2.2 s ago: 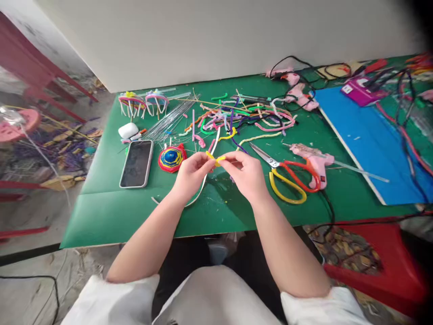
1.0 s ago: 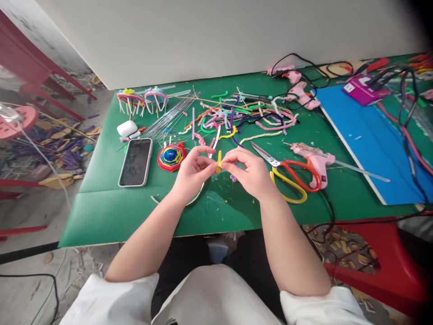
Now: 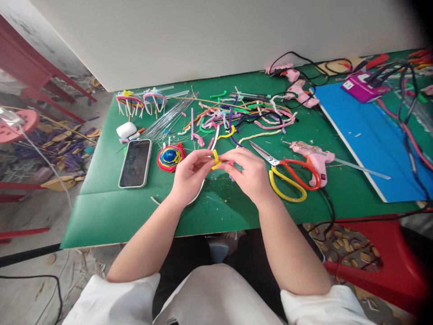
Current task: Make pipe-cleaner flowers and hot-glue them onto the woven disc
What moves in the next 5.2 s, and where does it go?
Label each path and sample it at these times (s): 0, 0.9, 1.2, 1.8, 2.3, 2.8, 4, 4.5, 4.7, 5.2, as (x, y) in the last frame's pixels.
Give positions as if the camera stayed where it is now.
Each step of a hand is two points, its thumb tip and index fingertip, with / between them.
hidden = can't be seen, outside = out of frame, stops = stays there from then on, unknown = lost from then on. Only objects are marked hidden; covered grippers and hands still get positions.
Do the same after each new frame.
left hand: (216, 164)/(214, 154) (217, 167)/(212, 155) (219, 168)/(218, 156) (217, 165)/(217, 156) (216, 165)/(219, 155) (217, 167)/(218, 157) (219, 169)/(214, 155) (220, 172)/(217, 160) (220, 174)/(216, 162) (219, 169)/(209, 159)
right hand: (219, 165)/(218, 162) (221, 167)/(220, 171) (222, 165)/(222, 170) (221, 164)/(218, 164) (222, 162)/(217, 164) (222, 162)/(219, 167) (220, 161)/(218, 164) (223, 160)/(220, 158) (224, 164)/(216, 164) (223, 164)/(217, 164)

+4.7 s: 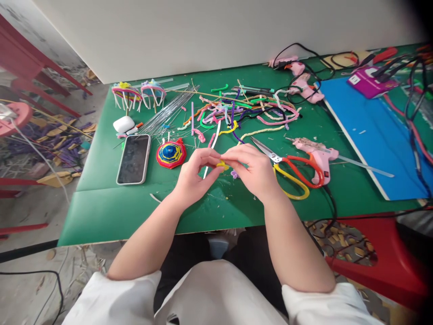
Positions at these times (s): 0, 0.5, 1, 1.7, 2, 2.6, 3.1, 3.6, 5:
short yellow pipe cleaner: (223, 164) (222, 162) (219, 155) (219, 157) (221, 160) (218, 163) (221, 164) (218, 162) (218, 161)
left hand: (223, 171)/(218, 159) (221, 166)/(211, 156) (217, 159)/(219, 153) (218, 159)/(219, 158) (218, 160)/(220, 162) (218, 158)/(220, 158) (222, 162)/(219, 160) (219, 159)/(214, 157) (221, 166)/(222, 150)
right hand: (227, 161)/(218, 161) (225, 161)/(220, 160) (221, 159)/(219, 159) (219, 160)/(219, 159) (218, 162)/(219, 162) (221, 158)/(221, 160) stops

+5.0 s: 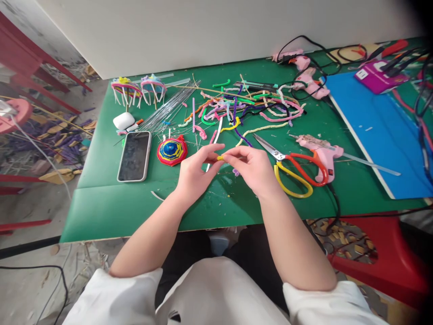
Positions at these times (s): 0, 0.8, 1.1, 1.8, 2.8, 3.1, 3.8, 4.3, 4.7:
left hand: (223, 163)/(224, 147) (221, 157)/(210, 145) (224, 161)/(215, 147) (226, 161)/(212, 149) (224, 163)/(216, 144) (222, 159)/(218, 142) (224, 159)/(222, 157) (224, 160)/(213, 148) (225, 165)/(215, 158)

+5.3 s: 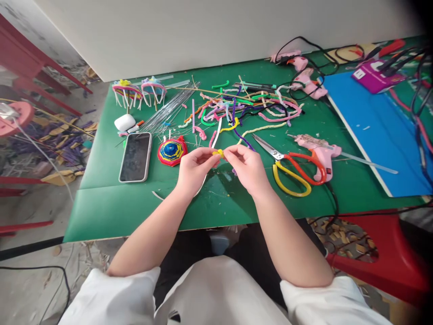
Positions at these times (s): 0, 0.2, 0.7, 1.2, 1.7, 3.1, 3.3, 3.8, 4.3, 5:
left hand: (221, 156)/(219, 154) (222, 157)/(220, 153) (225, 164)/(219, 155) (223, 157)/(216, 154) stops

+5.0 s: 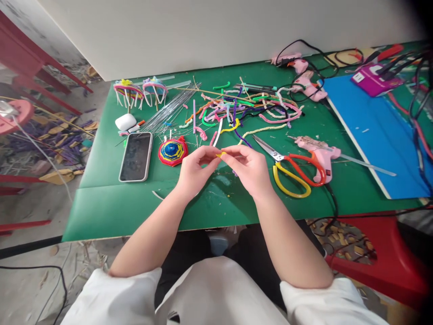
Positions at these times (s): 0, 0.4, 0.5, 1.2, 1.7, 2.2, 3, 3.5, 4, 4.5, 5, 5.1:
left hand: (223, 160)/(221, 155) (220, 160)/(221, 147) (220, 158)/(218, 147) (220, 155)/(218, 151) (219, 157)/(221, 155) (220, 155)/(219, 157) (222, 155)/(221, 157) (223, 157)/(207, 150) (222, 156)/(215, 154) (223, 155)/(221, 157) stops

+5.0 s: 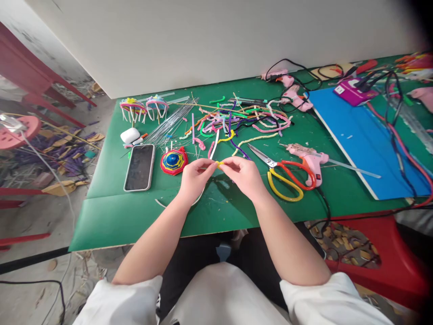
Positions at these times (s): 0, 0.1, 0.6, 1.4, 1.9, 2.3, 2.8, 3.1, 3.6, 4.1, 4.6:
short yellow pipe cleaner: (219, 164) (219, 165) (221, 166) (222, 163) (223, 165) (228, 164) (229, 167) (227, 168) (230, 173) (230, 172) (256, 159)
left hand: (218, 164)/(217, 166) (219, 165)/(218, 166) (217, 167)/(218, 166) (218, 166)/(219, 165) (220, 167)/(220, 172) (227, 166)/(226, 163) (230, 168)/(228, 169) (228, 168)/(227, 169) (231, 173)/(230, 174) (229, 173)/(227, 171) (139, 172)/(132, 164)
right hand: (221, 167)/(219, 166) (220, 167)/(219, 167) (222, 168)/(219, 169) (222, 165)/(221, 167) (224, 166)/(223, 169) (231, 165)/(227, 162) (232, 171)/(229, 172) (232, 171)/(229, 175) (234, 175)/(232, 179) (228, 174)/(227, 174) (256, 160)/(254, 159)

